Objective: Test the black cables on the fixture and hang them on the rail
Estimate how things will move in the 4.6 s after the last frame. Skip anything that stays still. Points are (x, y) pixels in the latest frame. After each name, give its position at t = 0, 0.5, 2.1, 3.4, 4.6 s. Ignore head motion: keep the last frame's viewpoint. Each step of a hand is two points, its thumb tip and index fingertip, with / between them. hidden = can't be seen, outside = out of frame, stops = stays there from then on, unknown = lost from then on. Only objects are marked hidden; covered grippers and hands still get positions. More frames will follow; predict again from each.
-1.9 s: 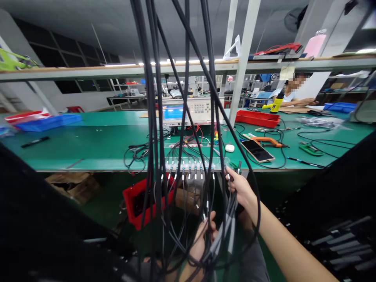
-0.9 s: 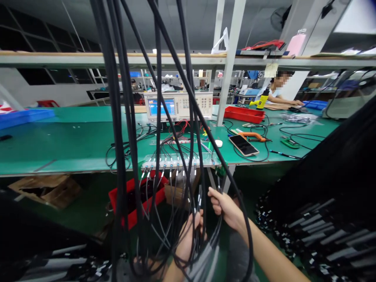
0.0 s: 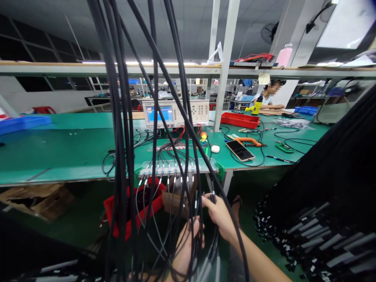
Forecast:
bunch of black cables with grey sleeves: (154, 166) (170, 161) (156, 160) (157, 163) (148, 167)
left hand: (198, 219)/(198, 217) (183, 216)/(187, 215) (183, 212)/(186, 207) (192, 215)/(198, 217) (191, 212)/(193, 206)
right hand: (202, 195)/(204, 202) (216, 179)/(214, 183) (213, 170)/(210, 173) (212, 189)/(213, 196) (212, 172)/(210, 174)

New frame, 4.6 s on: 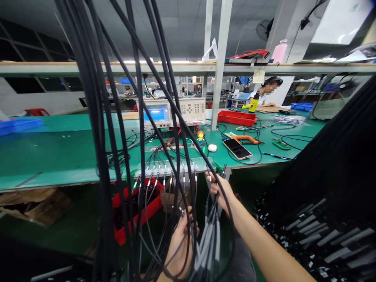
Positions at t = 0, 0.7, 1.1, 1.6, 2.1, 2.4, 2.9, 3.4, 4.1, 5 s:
bunch of black cables with grey sleeves: (143, 168) (138, 165) (140, 164) (150, 166) (149, 165) (144, 167) (132, 168) (139, 165) (133, 161) (137, 164)
left hand: (188, 213)/(190, 208) (188, 213)/(190, 207) (186, 214)/(190, 206) (185, 214)/(189, 206) (188, 214)/(191, 208) (195, 217)/(201, 216) (204, 219)/(210, 222) (188, 211)/(196, 208) (187, 209)/(194, 206) (185, 208)/(194, 205)
right hand: (209, 172)/(207, 174) (209, 170)/(207, 171) (210, 169)/(207, 172) (208, 168)/(206, 172) (207, 176)/(206, 181) (210, 187)/(213, 197) (201, 209)/(201, 211) (209, 174)/(207, 177) (210, 171)/(206, 173) (210, 169)/(207, 173)

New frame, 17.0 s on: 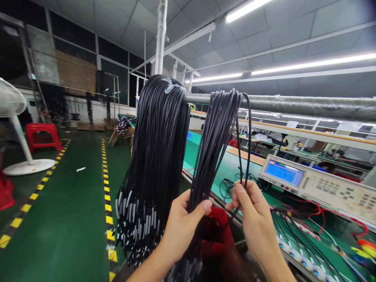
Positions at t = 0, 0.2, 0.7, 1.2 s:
thin bunch of black cables: (244, 176) (230, 179) (230, 180) (242, 179)
left hand: (212, 200)/(209, 203) (214, 201)/(212, 202) (210, 201)/(210, 202) (204, 198)/(206, 200)
right hand: (233, 185)/(228, 187) (217, 190)/(214, 190) (214, 191)/(210, 188) (235, 185)/(231, 190)

